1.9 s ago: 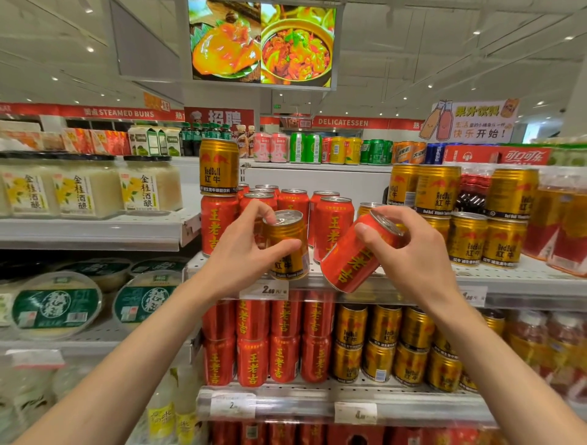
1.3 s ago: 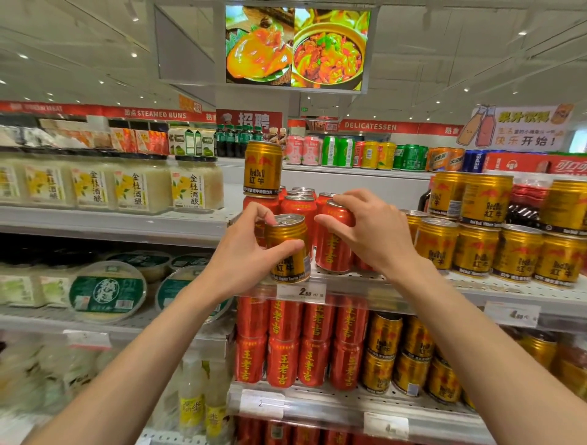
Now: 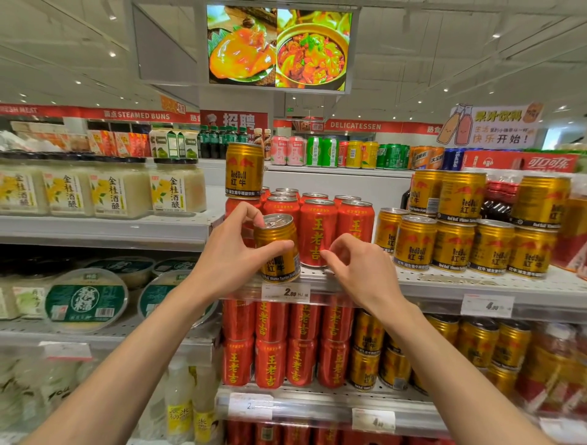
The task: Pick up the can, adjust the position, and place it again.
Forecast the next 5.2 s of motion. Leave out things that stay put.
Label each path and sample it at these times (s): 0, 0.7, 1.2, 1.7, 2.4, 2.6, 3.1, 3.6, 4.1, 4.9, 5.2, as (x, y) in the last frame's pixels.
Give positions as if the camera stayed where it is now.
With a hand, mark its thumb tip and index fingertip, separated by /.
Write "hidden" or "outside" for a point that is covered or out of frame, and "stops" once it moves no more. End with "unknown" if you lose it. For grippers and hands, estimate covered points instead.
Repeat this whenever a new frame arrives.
gold Red Bull can: (278, 248) (290, 288) (369, 328) (505, 301) (514, 261) (510, 263) (515, 260) (510, 201) (495, 201) (491, 199) (498, 200)
left hand: (291, 240)/(262, 228) (279, 270)/(259, 272) (359, 311)/(341, 319) (526, 286)/(500, 291) (548, 241)/(517, 242) (538, 249)/(524, 236) (491, 241)/(475, 228) (486, 221)/(445, 185) (486, 222)/(466, 165) (484, 221)/(472, 162) (486, 221)/(466, 163)
right hand: (320, 248)/(330, 253) (290, 323)/(301, 286) (388, 365)/(385, 320) (555, 337)/(535, 294) (544, 286)/(556, 221) (537, 287)/(548, 231) (538, 265)/(549, 229) (525, 204)/(550, 177) (507, 199)/(526, 168) (502, 199)/(525, 159) (516, 213)/(537, 172)

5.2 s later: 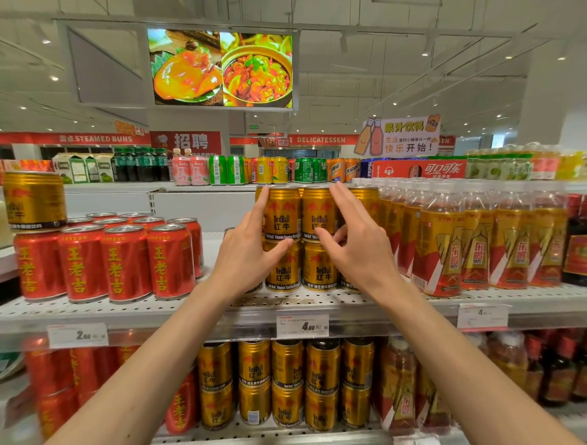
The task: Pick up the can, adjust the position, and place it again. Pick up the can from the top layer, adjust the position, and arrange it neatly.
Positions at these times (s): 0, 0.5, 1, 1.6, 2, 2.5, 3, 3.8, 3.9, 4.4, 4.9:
gold Red Bull can: (35, 201) (35, 201) (35, 201) (35, 201) (35, 201) (35, 201) (35, 201) (32, 201) (34, 196) (24, 260) (93, 364)
left hand: (295, 237)/(265, 179) (295, 239)/(262, 185) (267, 254)/(260, 228) (255, 428)/(252, 411) (143, 437)/(154, 420) outside/(11, 361) outside outside outside outside (5, 396)/(28, 337)
right hand: (316, 227)/(332, 184) (349, 240)/(372, 235) (352, 272)/(359, 260) (314, 444)/(314, 437) (220, 440)/(225, 433) (69, 399)/(76, 397) (33, 260)/(31, 256) outside/(23, 173) outside/(32, 176) outside/(21, 258) (87, 348)/(107, 348)

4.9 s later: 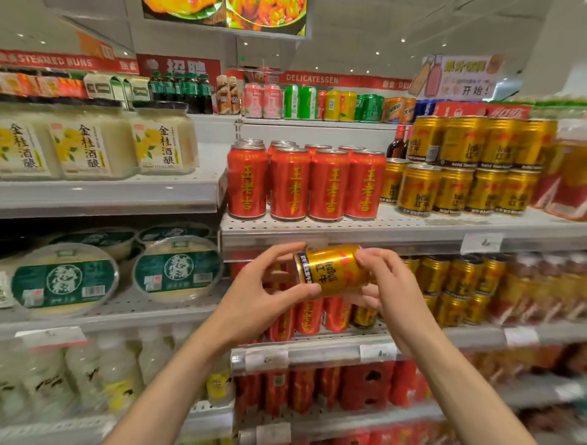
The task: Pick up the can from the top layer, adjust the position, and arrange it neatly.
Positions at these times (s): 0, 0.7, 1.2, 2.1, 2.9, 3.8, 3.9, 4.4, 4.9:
gold Red Bull can: (332, 270) (483, 259) (489, 219) (456, 193) (435, 133) (435, 141) stops
left hand: (316, 287)/(309, 243) (498, 264)/(473, 237) (505, 235)/(473, 206) (478, 208)/(447, 174) (454, 144)/(430, 117) (443, 163)/(423, 134) (442, 163)/(422, 139) (442, 173)/(420, 150) (443, 174)/(427, 151)
right hand: (357, 253)/(354, 256) (512, 242)/(499, 246) (530, 197)/(505, 197) (496, 167)/(478, 165) (466, 214)/(467, 214) stops

